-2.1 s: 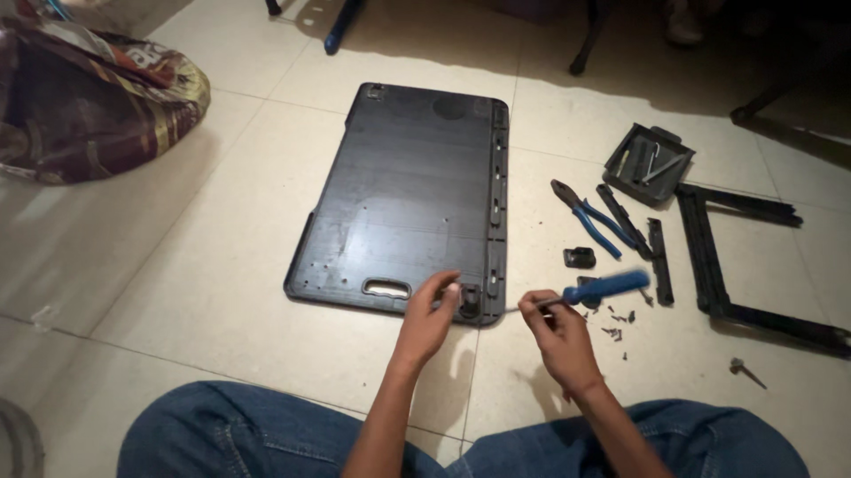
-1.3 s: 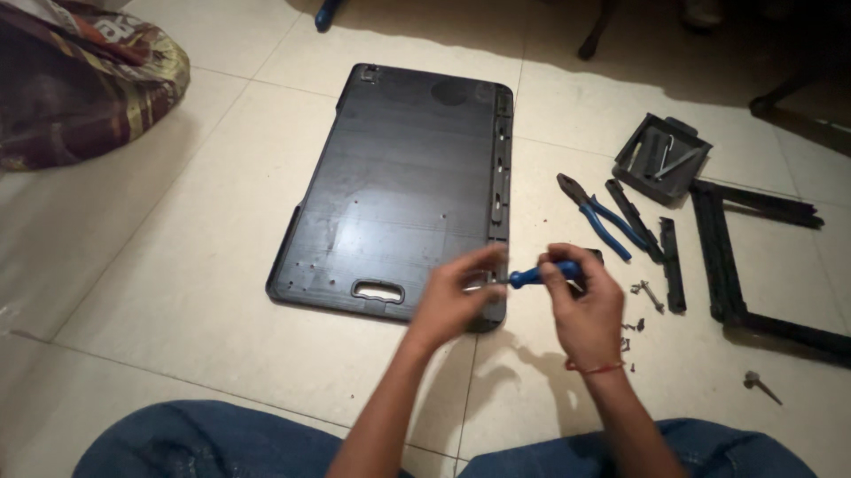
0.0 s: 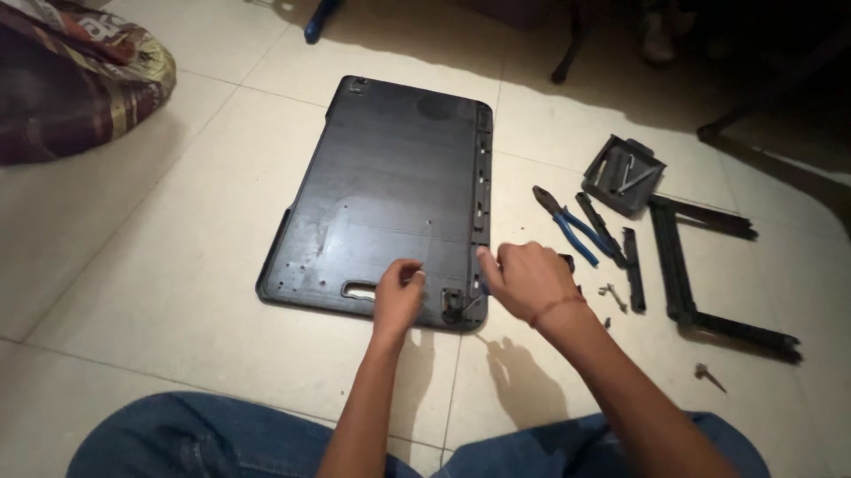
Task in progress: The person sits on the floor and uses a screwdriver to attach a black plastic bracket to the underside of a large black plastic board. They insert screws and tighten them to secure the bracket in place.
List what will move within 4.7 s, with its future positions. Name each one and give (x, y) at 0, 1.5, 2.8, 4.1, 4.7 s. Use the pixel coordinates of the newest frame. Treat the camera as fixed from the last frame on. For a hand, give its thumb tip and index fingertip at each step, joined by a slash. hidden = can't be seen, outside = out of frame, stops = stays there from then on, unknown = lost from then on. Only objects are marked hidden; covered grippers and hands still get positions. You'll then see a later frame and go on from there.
blue-handled screwdriver: (487, 288) hidden hidden (490, 314) hidden
left hand: (420, 273)/(417, 264) (482, 300)/(496, 297) (454, 313)/(452, 291) stops
right hand: (482, 261)/(501, 265) (484, 282)/(513, 284) (492, 305)/(476, 296) (500, 306)/(502, 322) (499, 296)/(492, 291)

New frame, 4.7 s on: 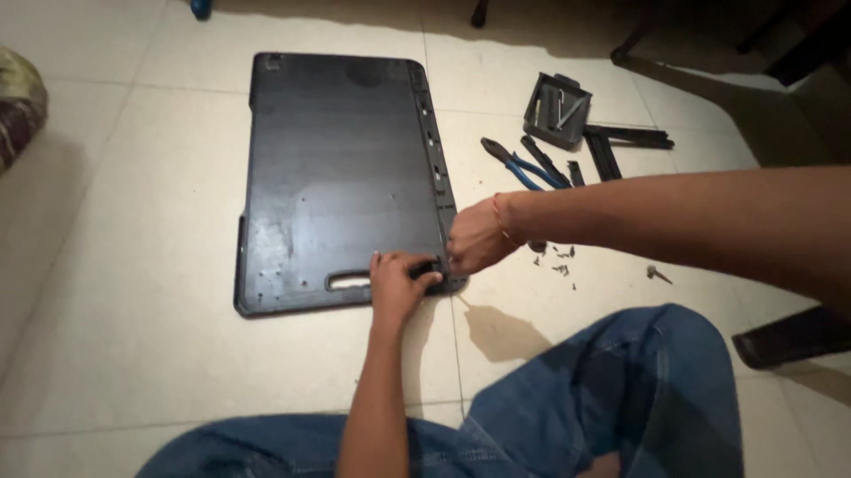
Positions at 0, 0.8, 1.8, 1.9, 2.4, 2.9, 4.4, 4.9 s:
blue-handled screwdriver: hidden hidden (457, 259) (466, 250) (521, 199) (496, 249) (452, 231) (495, 249)
metal screwdriver shaft: hidden hidden hidden hidden (483, 198) (467, 221) (425, 204) (464, 219)
left hand: (440, 278)/(431, 261) (440, 278)/(432, 260) (452, 279)/(455, 271) (454, 280)/(454, 272) (438, 299)/(433, 262) (436, 288)/(428, 258) (429, 288)/(409, 253) (441, 285)/(420, 235)
right hand: (482, 255)/(475, 252) (466, 262)/(476, 265) (457, 273)/(467, 258) (466, 273)/(444, 256) (523, 215)/(516, 201) (489, 252)/(493, 259) (439, 241)/(459, 243) (487, 244)/(497, 256)

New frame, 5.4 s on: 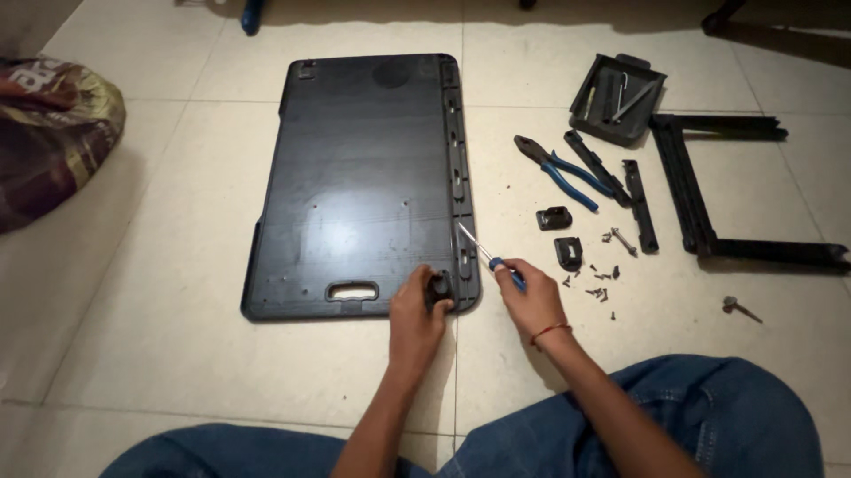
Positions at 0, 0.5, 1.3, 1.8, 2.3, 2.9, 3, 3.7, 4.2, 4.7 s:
blue-handled screwdriver: (507, 274) (531, 280) (491, 277) (464, 254) (456, 267) hidden hidden hidden hidden hidden
metal screwdriver shaft: (475, 242) (485, 287) (453, 297) (446, 290) hidden hidden hidden hidden hidden hidden
left hand: (448, 301)/(427, 265) (418, 298)/(399, 262) (411, 289)/(398, 269) (409, 288)/(401, 271) (446, 280)/(458, 266) (450, 296)/(461, 282) (446, 288)/(459, 279) (445, 292)/(453, 286) (443, 292)/(450, 280) (451, 302)/(453, 278)
right hand: (498, 272)/(502, 270) (513, 282)/(529, 271) (478, 280)/(495, 265) (449, 261)/(478, 258) (438, 281)/(452, 260) (435, 235)/(445, 281) (412, 237)/(432, 279) (423, 253)/(447, 287) (441, 242)/(446, 281) (442, 253)/(436, 294)

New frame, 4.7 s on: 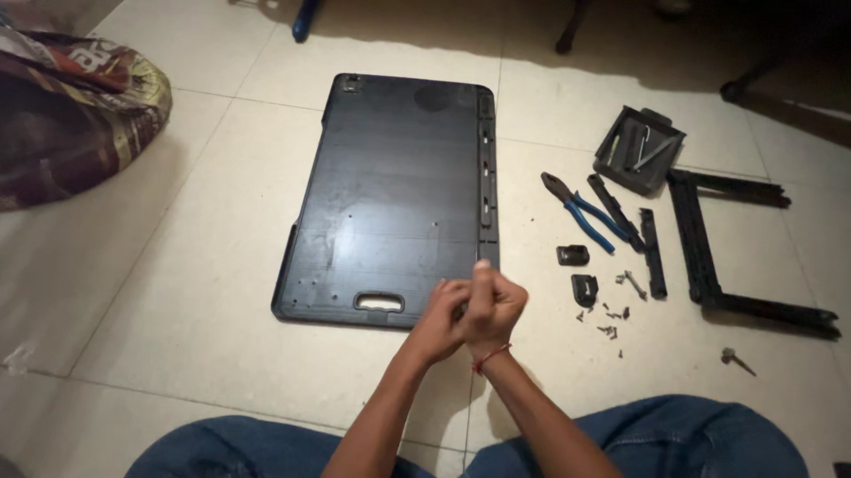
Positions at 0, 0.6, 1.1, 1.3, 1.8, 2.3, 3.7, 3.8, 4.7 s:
blue-handled screwdriver: hidden hidden (511, 278) (517, 288) (571, 321) (515, 312) hidden hidden (509, 310)
metal screwdriver shaft: hidden hidden hidden hidden (525, 326) (493, 318) hidden hidden hidden
left hand: (478, 318)/(481, 295) (466, 341)/(465, 301) (462, 328)/(462, 295) (462, 332)/(461, 296) (462, 331)/(464, 293) (459, 329)/(461, 293) (461, 327)/(463, 292) (462, 328)/(464, 292) (462, 330)/(463, 301)
right hand: (483, 271)/(473, 309) (517, 259)/(508, 300) (526, 267)/(524, 300) (539, 254)/(539, 290) (628, 290)/(617, 324) (538, 288)/(536, 322) (481, 288)/(490, 286) (486, 297)/(488, 293) (512, 320)/(517, 311)

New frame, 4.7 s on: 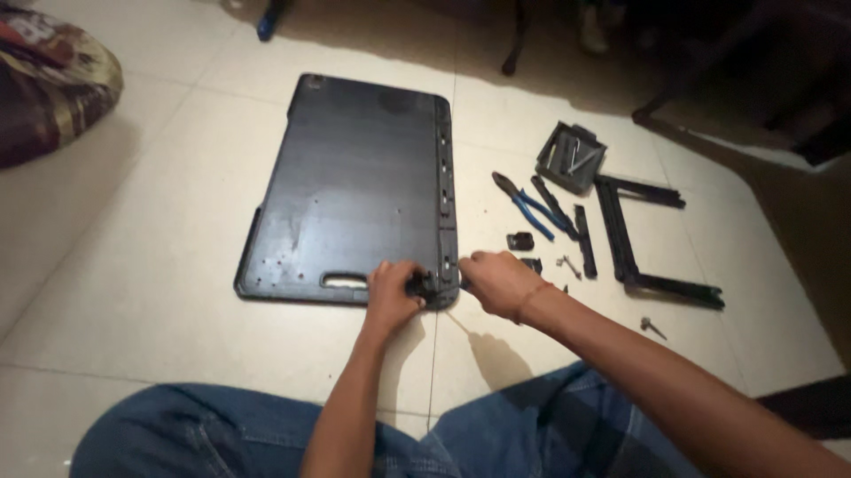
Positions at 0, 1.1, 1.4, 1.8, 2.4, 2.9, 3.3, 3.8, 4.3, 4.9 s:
blue-handled screwdriver: (465, 276) hidden hidden (542, 321) (512, 316) (484, 295) (481, 293) (484, 288) (485, 283) (487, 280)
metal screwdriver shaft: hidden hidden hidden (510, 288) (482, 283) (464, 257) (467, 255) (470, 249) (472, 247) (457, 249)
left hand: (422, 302)/(423, 274) (424, 304)/(421, 275) (422, 303)/(423, 276) (429, 301)/(420, 266) (434, 298)/(427, 272) (417, 311)/(428, 266) (416, 302)/(408, 263) (425, 301)/(424, 258) stops
right hand: (468, 285)/(473, 277) (457, 288)/(453, 285) (435, 291)/(459, 284) (544, 314)/(542, 317) (512, 311)/(509, 315) (464, 310)/(479, 302) (456, 311)/(474, 304) (466, 298)/(479, 295) (471, 281)/(484, 284) (480, 277)/(481, 280)

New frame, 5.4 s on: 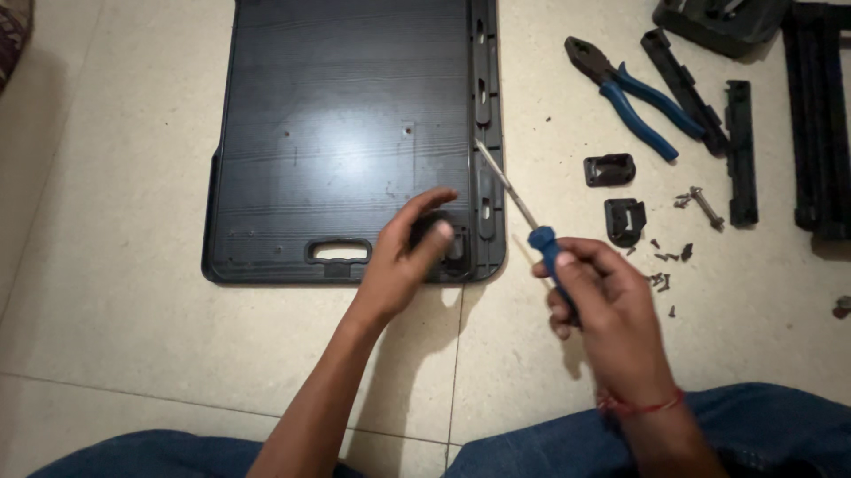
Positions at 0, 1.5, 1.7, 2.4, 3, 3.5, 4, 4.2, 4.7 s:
blue-handled screwdriver: (556, 266) (482, 328) (488, 382) (644, 300) (621, 316) (614, 317) (630, 299) (595, 316) (613, 361)
metal screwdriver shaft: (507, 186) (375, 237) (129, 237) (464, 257) (453, 249) (451, 252) (507, 201) (485, 240) (525, 288)
left hand: (454, 226)/(454, 193) (375, 247)/(350, 241) outside (489, 283)/(508, 255) (495, 291)/(499, 279) (503, 288)/(510, 282) (322, 153)/(332, 88) (383, 171)/(436, 164) (464, 224)/(481, 260)
right hand: (561, 263)/(548, 256) (479, 350)/(485, 313) (498, 378)/(480, 373) (640, 301)/(629, 276) (600, 326)/(594, 293) (591, 331)/(591, 291) (617, 308)/(611, 269) (579, 326)/(581, 286) (583, 363)/(603, 339)

